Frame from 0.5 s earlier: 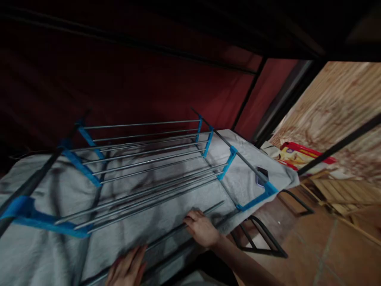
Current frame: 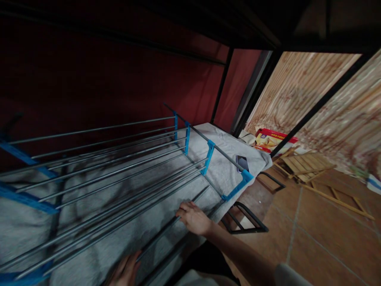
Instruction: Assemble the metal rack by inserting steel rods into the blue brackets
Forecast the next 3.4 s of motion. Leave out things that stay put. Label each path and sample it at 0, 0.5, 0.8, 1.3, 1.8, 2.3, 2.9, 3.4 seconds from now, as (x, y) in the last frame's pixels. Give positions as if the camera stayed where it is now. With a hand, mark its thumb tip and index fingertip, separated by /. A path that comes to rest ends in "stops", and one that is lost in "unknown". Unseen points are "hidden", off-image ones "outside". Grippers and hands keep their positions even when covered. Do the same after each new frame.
steel rod: (162, 230) (155, 212) (151, 202) (151, 203) (151, 202) (150, 203) stops
right hand: (179, 220)/(176, 219) (191, 197)/(187, 195) (206, 180)/(204, 171) (204, 181)/(204, 172) (205, 180)/(203, 175) (202, 179)/(203, 176) stops

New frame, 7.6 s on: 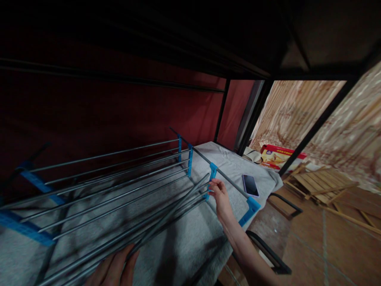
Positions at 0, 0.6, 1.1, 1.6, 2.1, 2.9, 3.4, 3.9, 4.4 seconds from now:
steel rod: hidden hidden (140, 227) (139, 222) (136, 212) (128, 220) (144, 210) (145, 212) (148, 211)
right hand: (212, 184)/(212, 180) (212, 181)/(214, 170) (211, 182)/(214, 170) (211, 183)/(214, 171) (212, 183)/(214, 171) (172, 209)/(161, 201) (168, 203)/(161, 199) (159, 208)/(156, 206) (161, 208)/(157, 206)

